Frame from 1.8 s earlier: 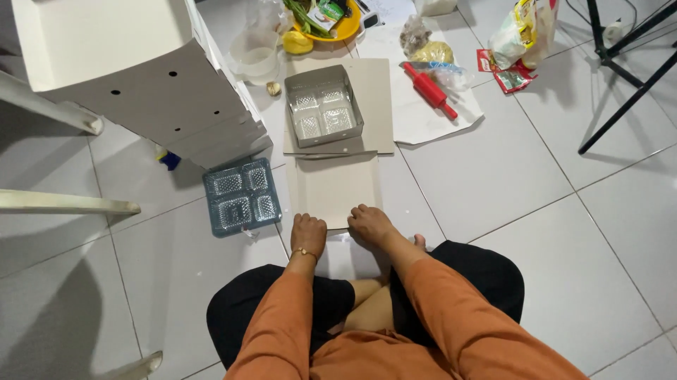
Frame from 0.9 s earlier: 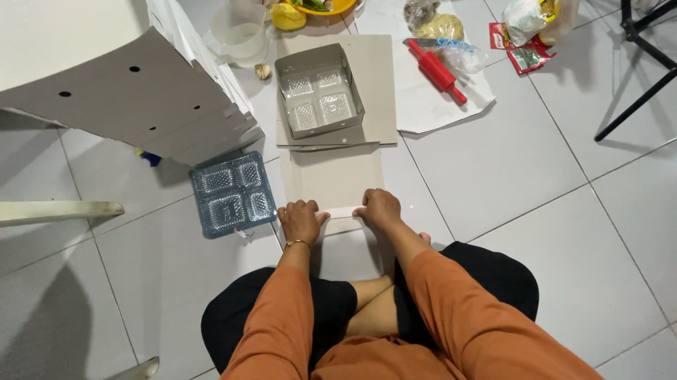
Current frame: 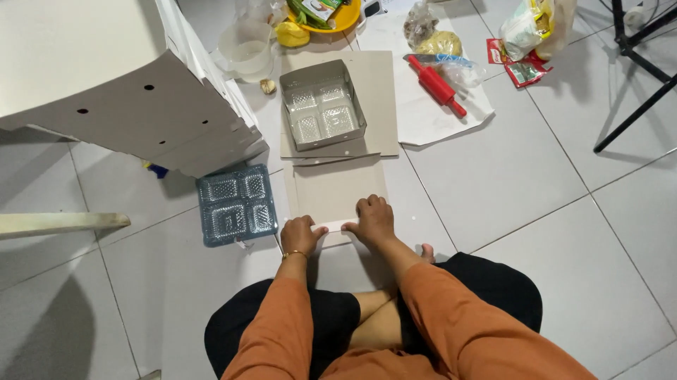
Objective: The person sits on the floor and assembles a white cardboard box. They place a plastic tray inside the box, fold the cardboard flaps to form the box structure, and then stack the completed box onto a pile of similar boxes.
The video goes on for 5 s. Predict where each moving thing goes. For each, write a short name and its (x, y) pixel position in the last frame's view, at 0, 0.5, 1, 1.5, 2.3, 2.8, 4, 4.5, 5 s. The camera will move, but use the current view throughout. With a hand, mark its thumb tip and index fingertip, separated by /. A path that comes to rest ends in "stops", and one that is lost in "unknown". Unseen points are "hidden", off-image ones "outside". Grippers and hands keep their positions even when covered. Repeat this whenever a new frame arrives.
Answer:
flat cardboard lid blank with folded flaps: (336, 198) (338, 198) (342, 204) (386, 248) (377, 362) (366, 308) (342, 209) (334, 207) (331, 215)
cardboard box base with clear plastic tray: (323, 106) (323, 106) (323, 106) (323, 106) (323, 106) (323, 106) (323, 106) (322, 106) (322, 130)
left hand: (325, 230)/(313, 228) (319, 233)/(311, 229) (304, 228)/(303, 219) (358, 186)/(352, 187) (330, 201)/(335, 194) (340, 209)/(348, 202) (308, 238)/(310, 225) (313, 226)/(315, 220) (310, 218)/(309, 212)
right hand: (346, 227)/(360, 215) (363, 224)/(373, 211) (384, 212)/(385, 211) (385, 178)/(403, 149) (329, 225)/(339, 201) (354, 214)/(355, 211) (340, 256)/(336, 229) (340, 142)/(334, 134) (343, 174)/(338, 176)

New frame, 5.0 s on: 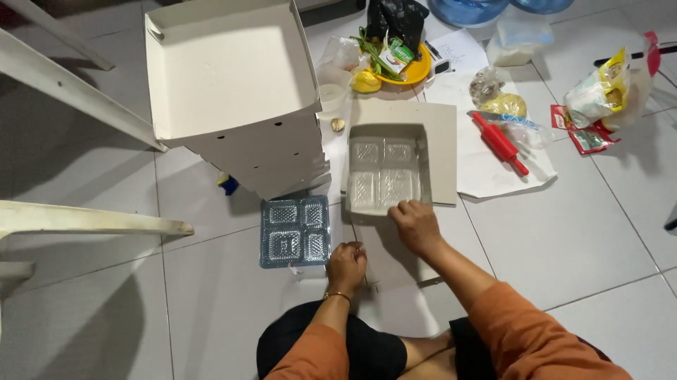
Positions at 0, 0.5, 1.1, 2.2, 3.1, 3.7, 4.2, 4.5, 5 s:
flat cardboard lid blank with folded flaps: (391, 253) (401, 281) (401, 281) (401, 281) (401, 281) hidden hidden hidden hidden
cardboard box base with clear plastic tray: (387, 171) (391, 221) (391, 221) (394, 221) (391, 223) (390, 243) (389, 239) (390, 245) (389, 259)
white cardboard box lid: (232, 70) (232, 70) (252, 49) (399, 215) (394, 219) (392, 239) (392, 240) (393, 244) (392, 256)
left hand: (362, 253)/(360, 247) (357, 257)/(355, 257) (359, 259)/(355, 258) (363, 245)/(352, 234) (366, 251)/(352, 243) (375, 251)/(350, 265) (368, 214)/(347, 196) (367, 217)/(357, 207) (368, 221)/(359, 221)
right hand: (400, 215)/(395, 215) (372, 209)/(375, 192) (333, 113)/(346, 112) (424, 243)/(429, 237) (423, 244)/(430, 237) (426, 251)/(433, 246) (417, 219)/(424, 202) (416, 223)/(420, 199) (413, 232)/(415, 213)

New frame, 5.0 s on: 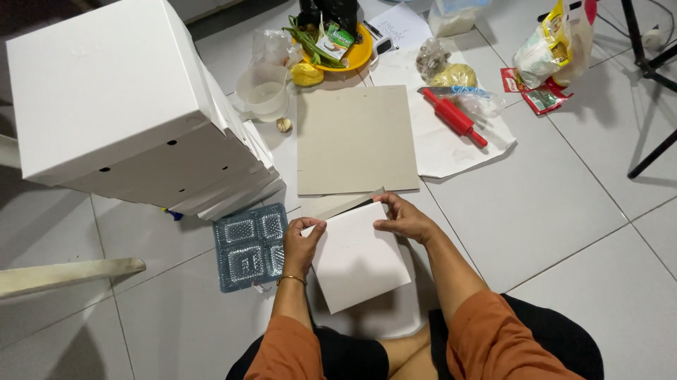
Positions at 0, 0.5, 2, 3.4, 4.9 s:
cardboard box base with clear plastic tray: (357, 259) (359, 267) (358, 264) (355, 241) (362, 244)
white cardboard box lid: (358, 256) (360, 266) (358, 259) (358, 234) (371, 234)
left hand: (326, 223)/(319, 224) (332, 225)/(325, 232) (322, 223)/(313, 212) (299, 216)/(307, 206) (324, 226)/(321, 213)
right hand: (377, 226)/(378, 205) (376, 229)/(379, 217) (376, 211)/(376, 210) (349, 172)/(359, 175) (306, 216)/(323, 210)

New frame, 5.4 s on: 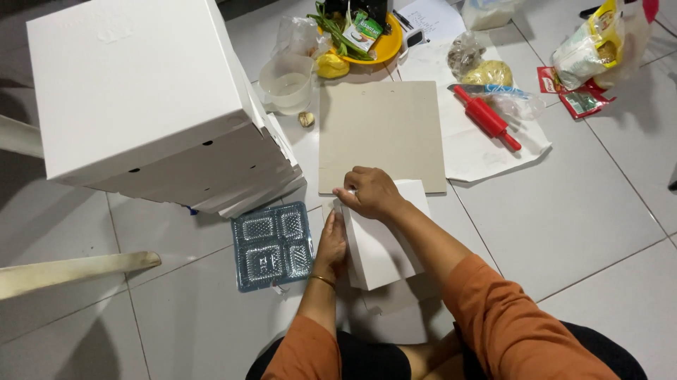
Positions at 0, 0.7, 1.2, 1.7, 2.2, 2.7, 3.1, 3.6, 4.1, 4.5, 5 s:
cardboard box base with clear plastic tray: (379, 239) (376, 208) (406, 235) (418, 253) (378, 270) outside (482, 345) (494, 366) (478, 351) (477, 377) outside
white cardboard box lid: (387, 233) (375, 202) (394, 226) (391, 279) (345, 323) outside outside outside outside outside outside
left hand: (334, 217)/(338, 205) (334, 237)/(332, 207) (339, 257)/(376, 251) (329, 295)/(363, 246) (321, 281)/(353, 256) outside/(338, 367) outside/(454, 352) outside outside outside outside
right hand: (336, 189)/(352, 191) (465, 158)/(466, 137) (489, 246)/(487, 190) outside/(543, 290) outside/(598, 369) (558, 374)/outside (534, 329)/(605, 341) (533, 315)/(573, 297) (498, 325)/(555, 277) (502, 336)/(576, 291) outside

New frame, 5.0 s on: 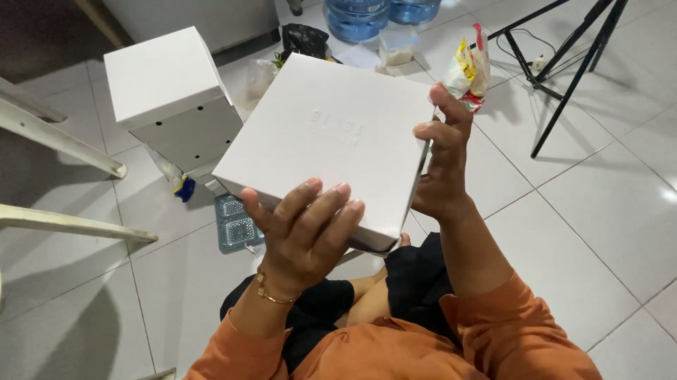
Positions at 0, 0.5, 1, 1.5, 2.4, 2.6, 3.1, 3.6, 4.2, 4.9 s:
cardboard box base with clear plastic tray: (333, 169) (331, 162) (331, 146) (329, 154) (171, 92) (162, 95) (165, 94) (160, 90) stops
white cardboard box lid: (328, 142) (328, 134) (331, 142) (326, 138) (145, 33) (134, 39) (137, 40) (150, 57) stops
left hand: (371, 217)/(363, 205) (361, 192)/(351, 185) (290, 184)/(252, 148) (273, 169)/(272, 154) (135, 111)/(104, 95) (126, 110)/(93, 99) (124, 107)/(96, 94) (179, 148)/(133, 145) (339, 202)/(324, 187) (322, 201)/(311, 197)
right hand: (370, 170)/(418, 133) (373, 148)/(403, 124) (386, 144)/(386, 124) (382, 143)/(374, 125) (214, 33)/(230, 27) (202, 38)/(210, 21) (206, 39)/(209, 26) (282, 76)/(275, 74) (375, 176)/(369, 178) (357, 183)/(361, 180)

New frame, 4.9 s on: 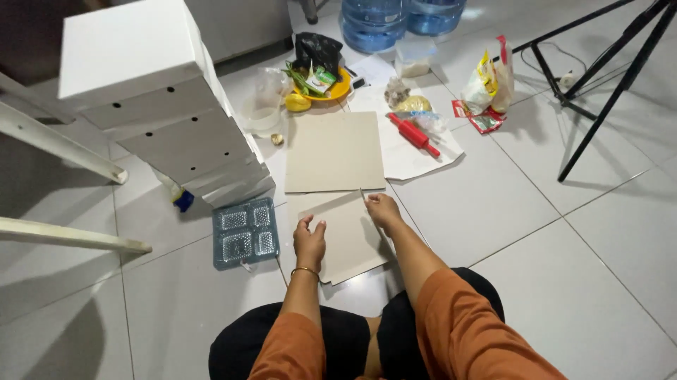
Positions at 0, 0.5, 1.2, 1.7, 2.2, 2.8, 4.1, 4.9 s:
flat cardboard lid blank with folded flaps: (349, 237) (342, 239) (341, 216) (339, 207) (343, 210) (348, 169) (340, 157) (299, 212)
left hand: (324, 221)/(313, 216) (324, 238)/(302, 236) (295, 212)/(310, 209) (305, 210)/(311, 214) (299, 206)/(300, 204) (333, 209)/(331, 203) (319, 206)/(320, 209) (313, 201)/(308, 201)
right hand: (363, 202)/(368, 198) (376, 220)/(379, 216) (372, 194)/(374, 192) (368, 184)/(367, 180) (366, 175)/(361, 175) (341, 183)/(332, 179) (337, 189)/(332, 189) (319, 198)/(309, 193)

